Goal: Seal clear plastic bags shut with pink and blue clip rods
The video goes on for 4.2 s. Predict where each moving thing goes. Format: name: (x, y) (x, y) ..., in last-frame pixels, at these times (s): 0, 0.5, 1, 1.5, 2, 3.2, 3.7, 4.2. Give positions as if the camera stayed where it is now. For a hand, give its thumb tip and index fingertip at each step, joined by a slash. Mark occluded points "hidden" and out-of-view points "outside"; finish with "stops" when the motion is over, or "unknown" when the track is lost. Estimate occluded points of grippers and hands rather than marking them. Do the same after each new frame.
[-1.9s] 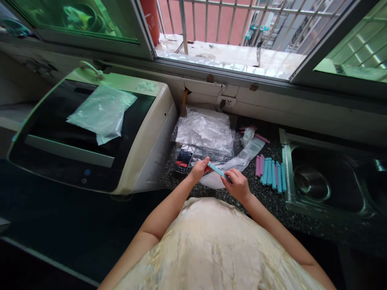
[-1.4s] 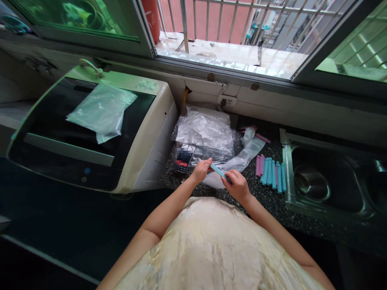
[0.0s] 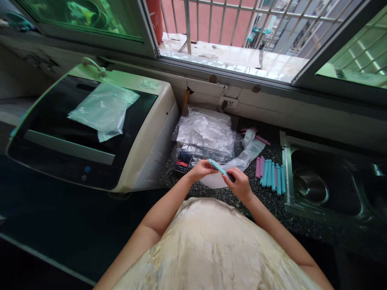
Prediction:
blue clip rod: (220, 168) (220, 168) (229, 173) (233, 173) (235, 171) (239, 173) (240, 174) (244, 172)
folded clear plastic bag: (213, 179) (213, 178) (212, 173) (211, 171) (211, 170) (213, 172) (214, 173) (214, 175)
left hand: (218, 172)/(218, 168) (216, 171)/(214, 167) (212, 166)/(211, 163) (209, 163)/(208, 160) (208, 161)/(206, 158) (210, 163)/(208, 160) (211, 160)/(210, 158) (215, 162)/(211, 165)
right hand: (224, 175)/(224, 176) (225, 173)/(225, 174) (233, 171)/(233, 171) (245, 173)/(244, 171) (252, 175)/(250, 173) (231, 173)/(233, 171) (231, 173)/(233, 171) (237, 170)/(240, 169)

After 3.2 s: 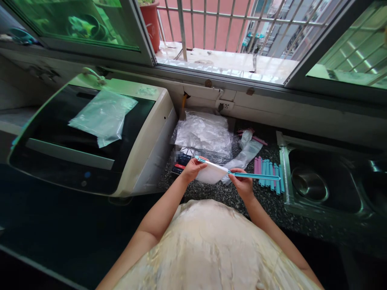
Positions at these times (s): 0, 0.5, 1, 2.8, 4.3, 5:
blue clip rod: (236, 173) (237, 175) (241, 172) (237, 172) (221, 169) (221, 166)
left hand: (207, 164)/(206, 162) (208, 162)/(208, 160) (212, 163)/(209, 167) (201, 154)/(204, 158) (212, 156)/(211, 163) (218, 156)/(214, 164)
right hand: (229, 174)/(230, 172) (229, 174)/(231, 172) (234, 171)/(237, 170) (242, 178)/(245, 172) (228, 173)/(227, 172) (223, 171)/(222, 170)

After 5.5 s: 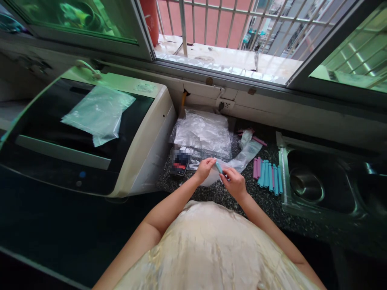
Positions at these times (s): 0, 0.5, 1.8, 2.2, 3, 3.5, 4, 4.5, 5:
blue clip rod: (220, 168) (220, 170) (221, 173) (221, 173) (221, 173) (223, 173) (232, 179) (249, 178) (265, 181)
folded clear plastic bag: (211, 175) (211, 176) (210, 176) (210, 175) (211, 175) (212, 177) (220, 182) (237, 181) (249, 183)
left hand: (218, 158)/(213, 166) (219, 161)/(213, 168) (220, 161)/(215, 166) (220, 162)/(216, 166) (221, 162)/(215, 166) (223, 163)/(217, 167) (232, 166)/(224, 171) (249, 167)/(242, 173) (262, 168)/(255, 173)
right hand: (221, 174)/(220, 173) (221, 174)/(221, 174) (221, 178)/(221, 181) (221, 179)/(221, 182) (221, 178)/(221, 182) (223, 179)/(221, 180) (230, 185)/(229, 183) (248, 185)/(247, 185) (262, 185)/(261, 186)

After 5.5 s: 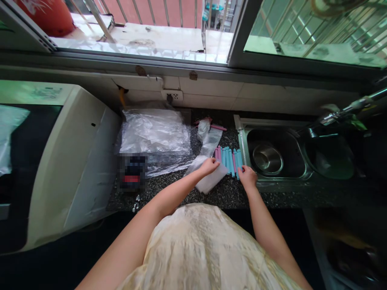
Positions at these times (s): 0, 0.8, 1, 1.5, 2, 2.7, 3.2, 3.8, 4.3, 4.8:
folded clear plastic bag: (211, 178) (209, 179) (207, 175) (189, 172) (171, 177) (162, 177) (156, 180) (163, 175) (164, 169) (162, 141)
left hand: (219, 162)/(215, 166) (216, 164)/(214, 168) (213, 160)/(211, 165) (190, 154)/(190, 159) (168, 165)/(173, 166) (154, 165)/(157, 166) (144, 163)/(147, 165) (146, 164)/(145, 170) (163, 160)/(170, 146) (153, 135)/(153, 137)
right hand: (239, 168)/(240, 167) (239, 166)/(240, 165) (240, 165)/(242, 163) (197, 169)/(198, 168) (182, 169)/(184, 169) (177, 170)/(180, 170) (171, 171)/(174, 169) (180, 157)/(183, 159) (168, 154)/(168, 156) (183, 128)/(186, 126)

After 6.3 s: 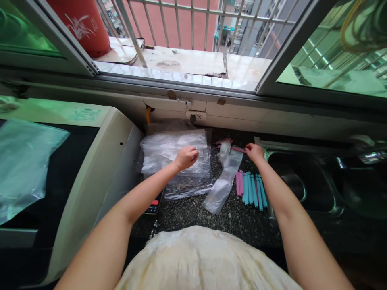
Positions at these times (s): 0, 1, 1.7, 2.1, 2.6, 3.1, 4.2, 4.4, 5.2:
pink clip rod: (239, 149) (241, 151) (229, 168) (218, 184) (201, 197) (192, 202) (197, 211) (197, 212) (189, 212)
long clear plastic bag: (223, 184) (217, 185) (210, 197) (203, 206) (196, 212) (192, 208) (187, 217) (185, 219) (183, 222)
left hand: (198, 154)/(197, 157) (234, 152)/(231, 149) (220, 169)/(220, 168) (209, 186)/(208, 184) (191, 198)/(190, 194) (190, 206)/(190, 200) (178, 199)/(185, 206) (183, 201)/(180, 211) (180, 204)/(177, 214)
right hand: (246, 147)/(245, 147) (249, 155)/(247, 154) (239, 171)/(238, 171) (228, 188)/(227, 188) (212, 204)/(210, 204) (204, 213)/(203, 213) (209, 221)/(208, 220) (209, 222)/(207, 221) (190, 219)/(193, 215)

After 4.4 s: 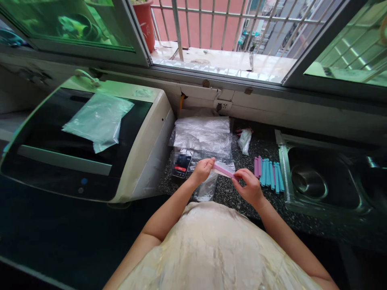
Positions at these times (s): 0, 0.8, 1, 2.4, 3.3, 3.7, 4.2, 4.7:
left hand: (216, 157)/(210, 168) (214, 158)/(208, 170) (215, 160)/(209, 171) (216, 159)/(214, 170) (215, 158)/(215, 169) (215, 159)/(215, 170) (214, 162)/(217, 171) (220, 173)/(218, 173)
right hand: (234, 178)/(233, 177) (219, 173)/(221, 172) (220, 174)/(221, 175) (222, 176)/(224, 179) stops

